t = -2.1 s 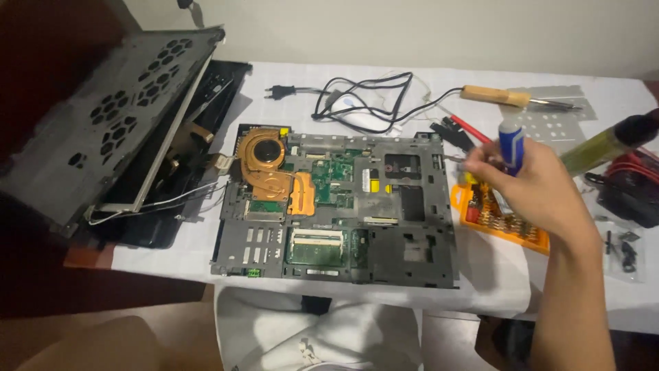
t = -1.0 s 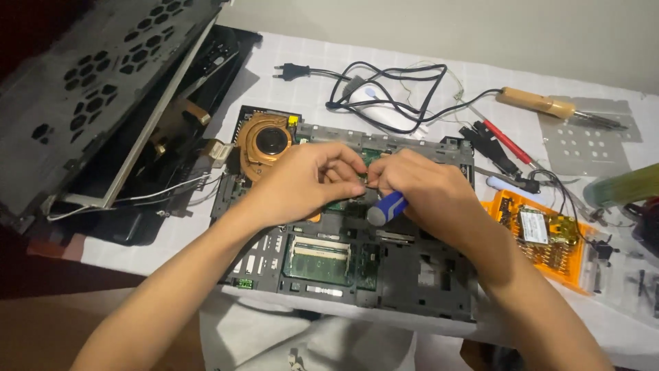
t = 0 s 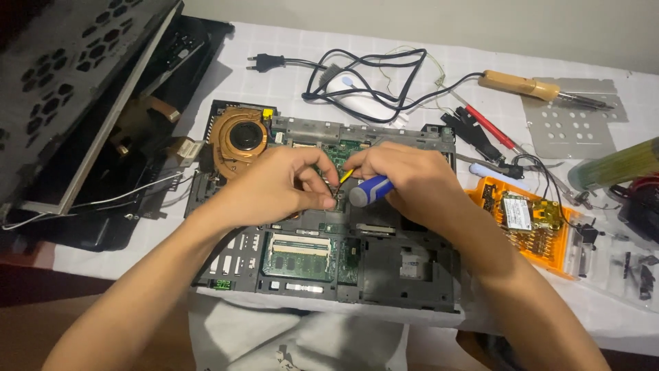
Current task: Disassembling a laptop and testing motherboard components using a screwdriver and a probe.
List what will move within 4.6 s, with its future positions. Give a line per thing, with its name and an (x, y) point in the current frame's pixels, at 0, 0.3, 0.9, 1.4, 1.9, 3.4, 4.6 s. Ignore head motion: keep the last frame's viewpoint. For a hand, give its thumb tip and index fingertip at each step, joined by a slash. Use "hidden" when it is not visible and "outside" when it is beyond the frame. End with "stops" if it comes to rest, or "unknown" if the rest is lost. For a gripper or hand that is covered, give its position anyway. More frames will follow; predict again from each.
blue-handled screwdriver: (376, 189) (374, 188) (384, 194) (387, 194) (406, 190) (360, 218) (371, 197)
yellow coin-cell battery with lead: (347, 175) (351, 171) (343, 169) (326, 156) (318, 171) hidden hidden
left hand: (332, 208)/(336, 190) (336, 204)/(342, 181) (331, 164)/(341, 152) (332, 173)/(343, 152) (322, 184)/(323, 170) (318, 190)/(323, 187) (317, 186)/(314, 184)
right hand: (364, 173)/(374, 188) (361, 172)/(376, 188) (360, 168)/(378, 187) (342, 170)/(368, 186) (363, 170)/(390, 187) (360, 219)/(329, 213) (361, 195)/(335, 180)

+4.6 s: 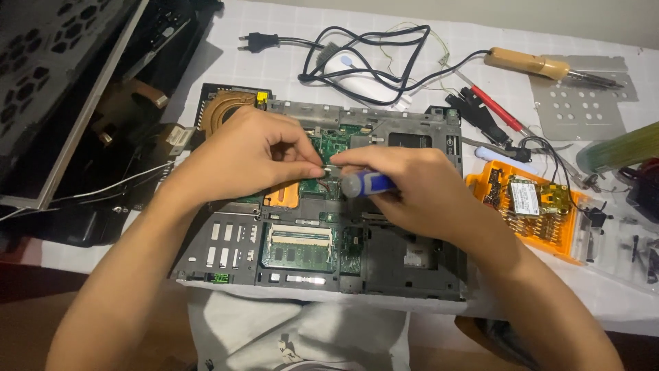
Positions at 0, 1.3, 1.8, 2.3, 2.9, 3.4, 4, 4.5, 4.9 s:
blue-handled screwdriver: (375, 182) (364, 194) (360, 202) (356, 218) (324, 221) (356, 217) (352, 206) (353, 207) (347, 210)
yellow coin-cell battery with lead: hidden (319, 158) (317, 167) (317, 172) (314, 174) (310, 185) stops
left hand: (317, 172)/(314, 170) (317, 170)/(320, 159) (311, 178)/(316, 168) (314, 178)/(318, 170) (317, 166)/(326, 152) (324, 161)/(331, 147) stops
right hand: (364, 181)/(336, 166) (367, 192)/(325, 178) (364, 203)/(324, 191) (359, 215)/(330, 215) (342, 199)/(336, 208) (363, 212)/(336, 214) (348, 212)/(328, 212) (344, 212)/(328, 212) (350, 220)/(326, 212)

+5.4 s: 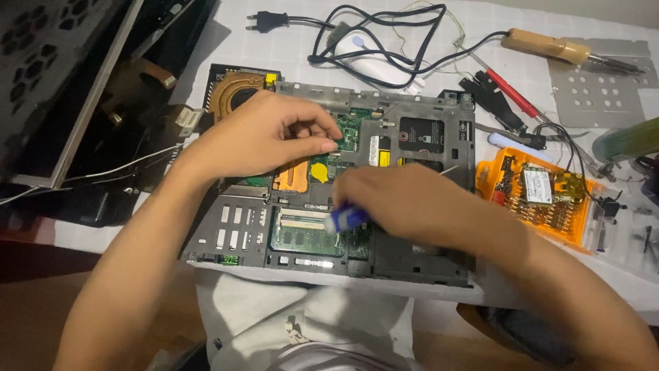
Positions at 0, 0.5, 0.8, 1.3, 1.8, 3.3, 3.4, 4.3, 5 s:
blue-handled screwdriver: (353, 216) (365, 253) (364, 239) (360, 215) (116, 181) (120, 187) stops
left hand: (332, 146)/(339, 139) (331, 143)/(335, 138) (330, 144)/(332, 140) (341, 241)/(347, 229) (52, 191)/(42, 155) (71, 206)/(87, 156) (73, 206)/(90, 155) stops
right hand: (366, 207)/(343, 202) (357, 226)/(358, 225) (351, 212)/(356, 215) (360, 208)/(352, 190) (348, 198)/(352, 211) (327, 227)/(340, 243) (325, 222)/(340, 238) (356, 198)/(366, 200) (316, 205)/(338, 213)

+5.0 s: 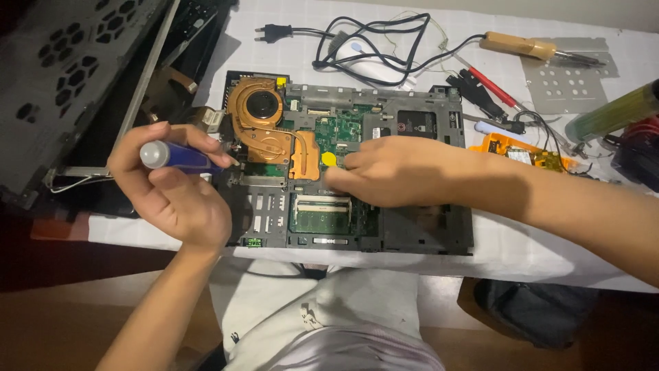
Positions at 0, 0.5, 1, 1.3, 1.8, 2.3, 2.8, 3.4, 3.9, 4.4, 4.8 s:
blue-handled screwdriver: (187, 158) (185, 158) (189, 156) (187, 157) (188, 157) (189, 158) (190, 159) (296, 116) (352, 115) (355, 118) (359, 121)
left hand: (157, 168)/(162, 135) (157, 170)/(163, 134) (160, 168)/(166, 132) (160, 170)/(163, 136) (163, 170)/(167, 134) (162, 172)/(165, 134) (165, 172)/(169, 139) (265, 88)/(303, 75) (348, 66)/(358, 106) (356, 75)/(363, 112) (369, 91)/(367, 120)
right hand: (334, 182)/(351, 192) (352, 178)/(366, 197) (363, 178)/(330, 180) (362, 200)/(357, 202) (363, 192)/(386, 203) (362, 198)/(368, 197) (379, 207)/(365, 204) (370, 189)/(358, 170) (350, 181)/(338, 177) (347, 182)/(335, 175) (348, 183)/(334, 171)

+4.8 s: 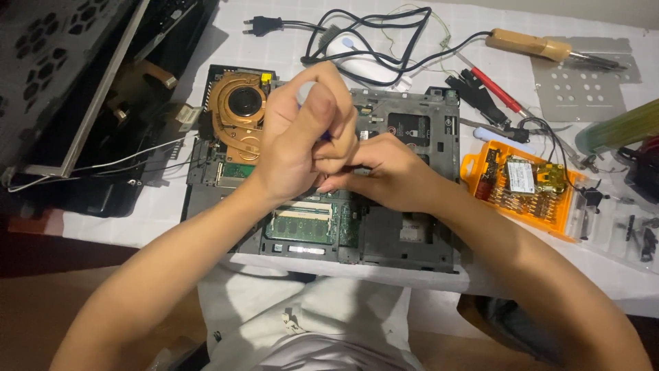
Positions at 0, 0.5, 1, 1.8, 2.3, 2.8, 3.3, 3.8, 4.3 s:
blue-handled screwdriver: (322, 128) (326, 116) (261, 73) (230, 62) (209, 63) (205, 68) (192, 60) (180, 53) (175, 51)
left hand: (328, 95)/(337, 126) (354, 112)/(355, 136) (273, 9)/(273, 53) outside/(248, 34) outside/(223, 26) outside/(219, 25) outside/(202, 23) outside/(186, 40) (108, 23)/(189, 23)
right hand: (328, 190)/(314, 176) (331, 187)/(324, 183) (333, 150)/(322, 143) (356, 160)/(316, 162) (359, 157)/(315, 158) (345, 164)/(315, 166) (335, 168)/(320, 151) (334, 172)/(321, 148) (334, 171)/(325, 133)

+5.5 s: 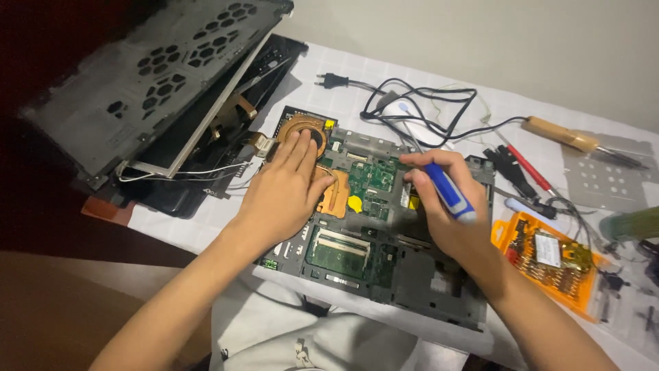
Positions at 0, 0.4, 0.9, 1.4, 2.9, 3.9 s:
blue-handled screwdriver: (441, 181) (451, 181) (445, 184) (442, 188) (446, 191) outside
left hand: (333, 179)/(313, 146) (328, 174)/(307, 146) (326, 174)/(304, 152) (333, 170)/(307, 122) (328, 169)/(305, 137) (325, 173)/(325, 148)
right hand: (416, 171)/(418, 161) (425, 167)/(426, 159) (419, 172)/(422, 162) (419, 176)/(419, 164) (420, 179)/(422, 166) (657, 174)/(619, 178)

